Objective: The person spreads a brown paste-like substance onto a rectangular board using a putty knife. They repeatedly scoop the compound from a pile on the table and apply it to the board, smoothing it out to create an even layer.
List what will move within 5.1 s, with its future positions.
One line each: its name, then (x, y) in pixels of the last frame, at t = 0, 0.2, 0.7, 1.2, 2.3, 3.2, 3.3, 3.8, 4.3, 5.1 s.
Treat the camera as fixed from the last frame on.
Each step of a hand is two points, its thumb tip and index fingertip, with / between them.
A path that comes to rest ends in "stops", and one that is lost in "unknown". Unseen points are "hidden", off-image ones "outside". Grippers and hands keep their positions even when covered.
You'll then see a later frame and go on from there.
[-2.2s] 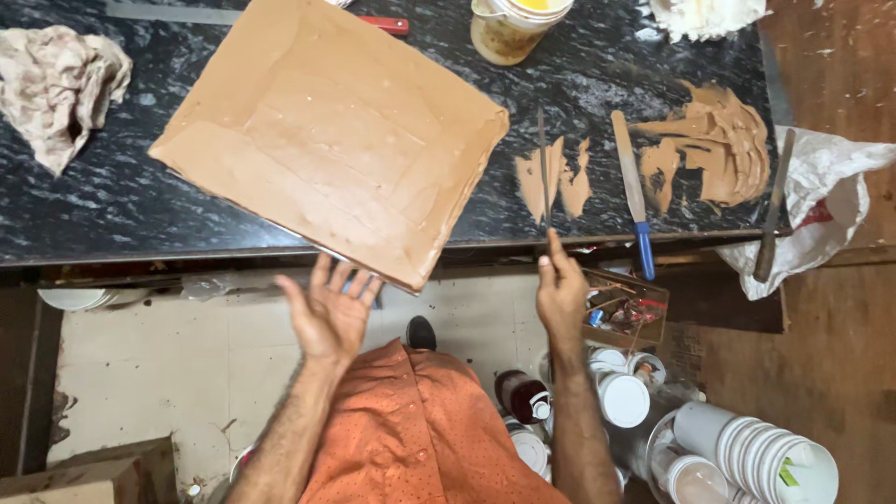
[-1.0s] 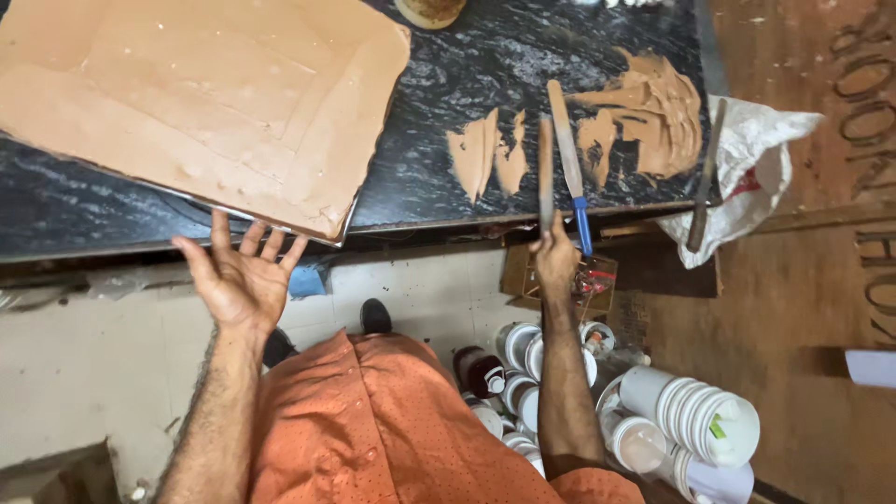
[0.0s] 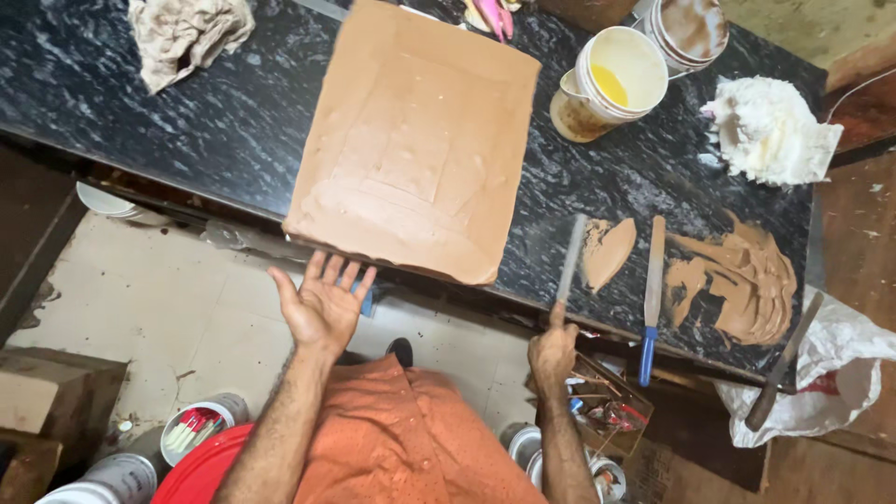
long black-handled spatula: (566, 284) (578, 311) (653, 203) (542, 143) (369, 171) (562, 270) (603, 238) (549, 150) (430, 168) (600, 257)
left hand: (265, 269)/(326, 239) (267, 261)/(317, 235) (252, 232)/(297, 216) (258, 214)/(309, 204) (270, 216)/(314, 203) (269, 194)/(314, 190) (268, 193)/(312, 188) (269, 191)/(315, 185) (276, 192)/(320, 185) (262, 195)/(312, 189)
right hand: (547, 334)/(564, 296) (571, 309)/(591, 276) (618, 257)/(631, 228) (559, 220)/(562, 187) (418, 242)/(404, 209) (551, 312)/(569, 276) (577, 288)/(600, 252) (564, 216)/(565, 187) (469, 231)/(458, 201) (573, 306)/(590, 277)

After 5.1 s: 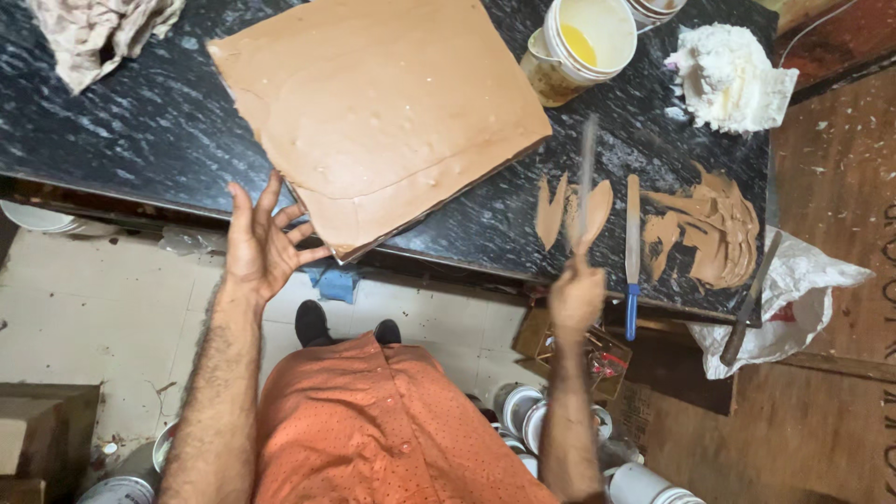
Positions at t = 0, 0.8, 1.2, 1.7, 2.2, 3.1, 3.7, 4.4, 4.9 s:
rectangular board coated in brown paste: (381, 115) (380, 108) (385, 99) (383, 112) (386, 85) (375, 95) (342, 90) (342, 116) (355, 100)
long black-handled spatula: (584, 217) (543, 148) (449, 184) (499, 201) (525, 260) (421, 223) (502, 245) (506, 120) (376, 173)
left hand: (226, 186)/(277, 171) (237, 187)/(282, 167) (249, 187)/(289, 169) (285, 224)/(313, 207) (221, 218)/(295, 203) (330, 228)/(346, 186) (370, 263)/(373, 224) (173, 230)/(261, 205) (214, 207)/(272, 186)
right hand: (560, 268)/(574, 238) (557, 212)/(560, 184) (486, 250)/(475, 218) (495, 273)/(499, 240) (520, 282)/(528, 255) (465, 288)/(457, 254) (505, 287)/(510, 261) (529, 179)/(525, 149) (432, 229)/(418, 199)

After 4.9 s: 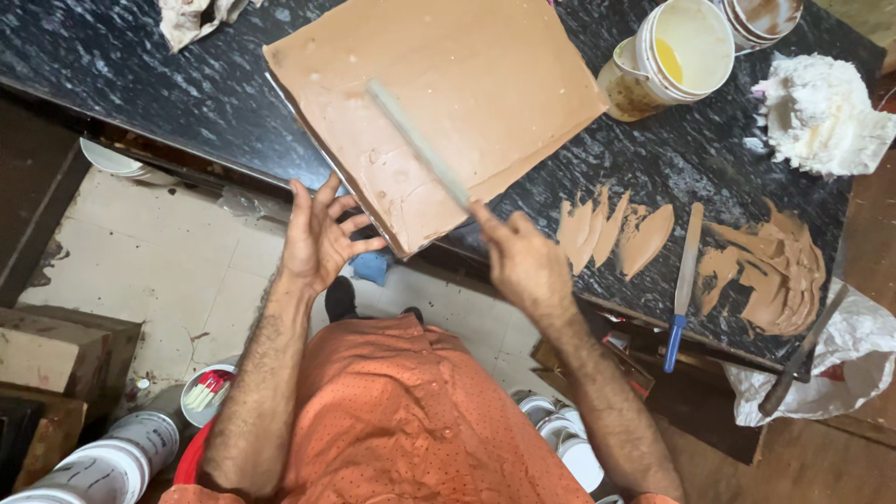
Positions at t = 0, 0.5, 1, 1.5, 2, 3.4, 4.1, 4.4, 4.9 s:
rectangular board coated in brown paste: (434, 101) (440, 98) (432, 99) (440, 92) (425, 95) (423, 93) (386, 115) (394, 109) (398, 123)
long black-handled spatula: (442, 174) (646, 197) (615, 178) (481, 203) (633, 218) (591, 250) (569, 275) (538, 323) (746, 328)
left hand: (290, 184)/(342, 171) (295, 173)/(351, 166) (296, 172)/(349, 167) (304, 173)/(350, 163) (330, 218)/(388, 219) (337, 182)/(374, 173) (415, 184)/(411, 164) (413, 181)/(410, 161) (420, 181)/(419, 161)
right hand: (487, 237)/(478, 205) (610, 269)/(619, 244) (611, 248)/(620, 224) (522, 268)/(511, 232) (600, 277)/(612, 252) (595, 317)/(603, 286) (566, 327)/(584, 294) (544, 341)/(547, 318) (722, 357)/(749, 331)

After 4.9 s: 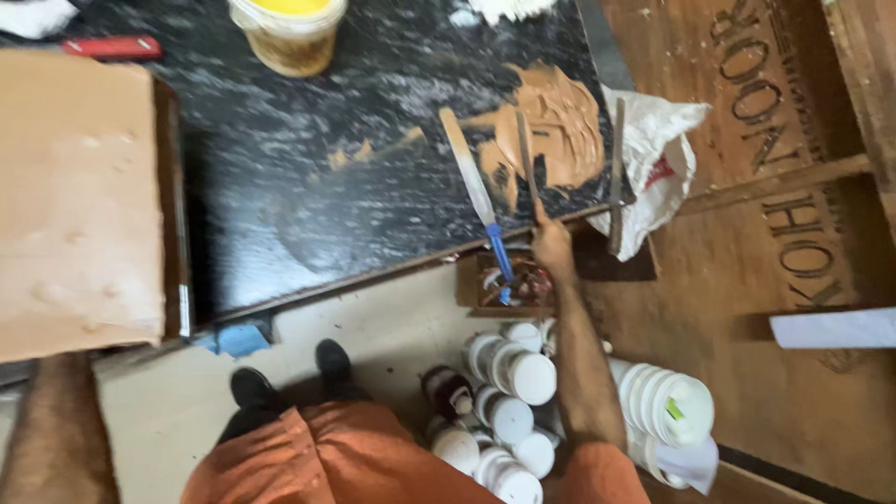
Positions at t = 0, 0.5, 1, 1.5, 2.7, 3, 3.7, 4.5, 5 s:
rectangular board coated in brown paste: (63, 203) outside (34, 149) (16, 193) (35, 163) (28, 203) (65, 191) (61, 161) (79, 215)
long black-handled spatula: (533, 185) (436, 160) (462, 176) (415, 246) (279, 273) (406, 138) (267, 113) (291, 269) (419, 200)
left hand: (155, 245)/(135, 225) (150, 243)/(134, 220) (84, 287)/(42, 265) outside outside (60, 358)/(152, 283) outside/(45, 326) outside (62, 379)/(180, 304)
right hand: (531, 221)/(536, 186) (445, 197)/(448, 186) (449, 249)/(451, 213) (424, 251)/(421, 228) (364, 251)/(296, 269) (451, 210)/(436, 186) (362, 180)/(337, 160) (364, 247)/(304, 268) (447, 247)/(436, 224)

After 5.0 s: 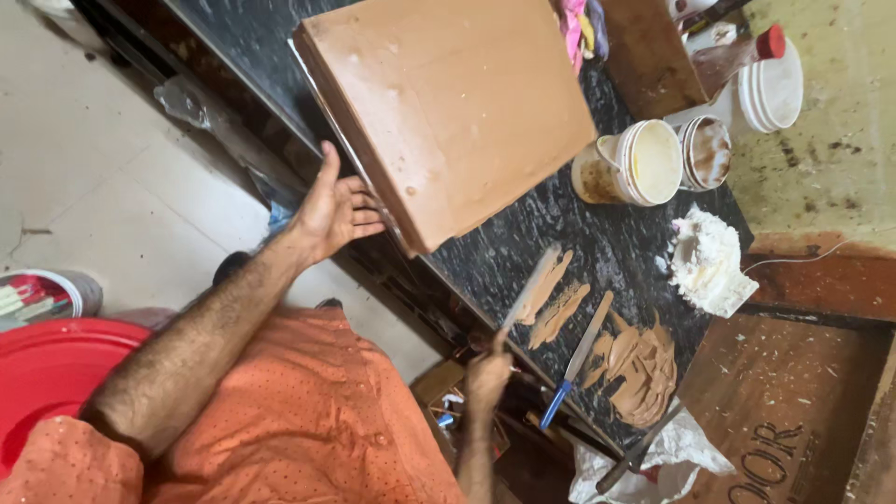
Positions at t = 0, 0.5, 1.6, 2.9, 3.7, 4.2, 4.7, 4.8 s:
rectangular board coated in brown paste: (445, 112) (465, 114) hidden (465, 97) (387, 98) (379, 42) (392, 34) (392, 34)
long black-handled spatula: (515, 308) (562, 192) (498, 268) (434, 134) (505, 292) (469, 278) (510, 241) (500, 231)
left hand: (322, 145)/(385, 188) (212, 77)/(299, 96) unknown
right hand: (493, 350)/(504, 332) (557, 268)/(570, 239) (540, 320)/(530, 292) (489, 185)/(453, 148) (549, 345)/(544, 308) (440, 309)/(463, 289) (501, 299)/(507, 289) (536, 346)/(555, 348)

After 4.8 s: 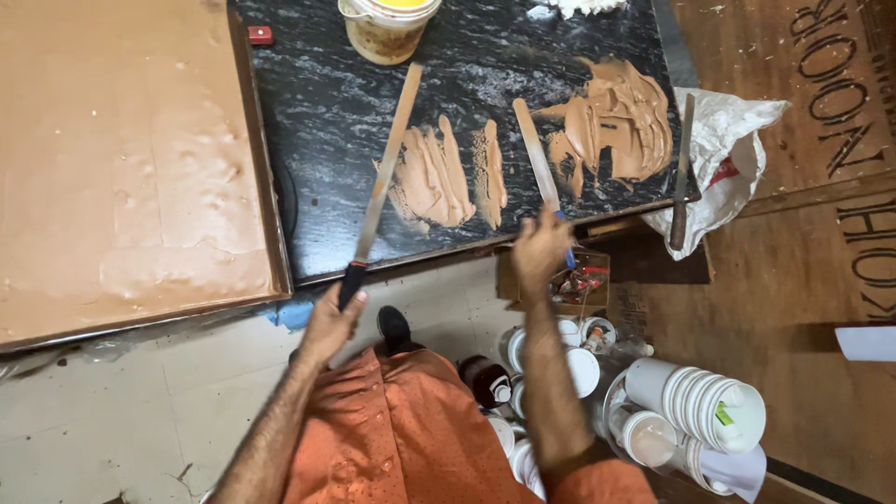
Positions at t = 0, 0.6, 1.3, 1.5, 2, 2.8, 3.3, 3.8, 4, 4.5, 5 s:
long black-handled spatula: (381, 189) (355, 159) (357, 159) (352, 148) (339, 159) (351, 141) (343, 152) (467, 198) (469, 202) (425, 259) (380, 255)
blue-handled spatula: (545, 179) (560, 187) (488, 219) (557, 198) (594, 189) (501, 150) (489, 216) (542, 178) (464, 203) (515, 178) (598, 198)
left hand: (368, 295)/(364, 298) (339, 247)/(341, 269) (324, 243)/(329, 269) (325, 243)/(330, 271) (308, 248)/(319, 274) (323, 237)/(326, 256) (318, 241)/(324, 263) (430, 253)/(435, 282) (436, 255)/(440, 284) (383, 317)/(389, 336) (359, 348)/(370, 367)
right hand: (521, 222)/(537, 204) (563, 229)/(573, 208) (506, 271)/(506, 247) (558, 243)/(565, 213) (602, 223)/(605, 207) (508, 180)/(515, 161) (518, 265)/(513, 253) (550, 207)/(551, 189) (504, 244)/(498, 224) (536, 224)/(537, 201) (616, 225)/(606, 231)

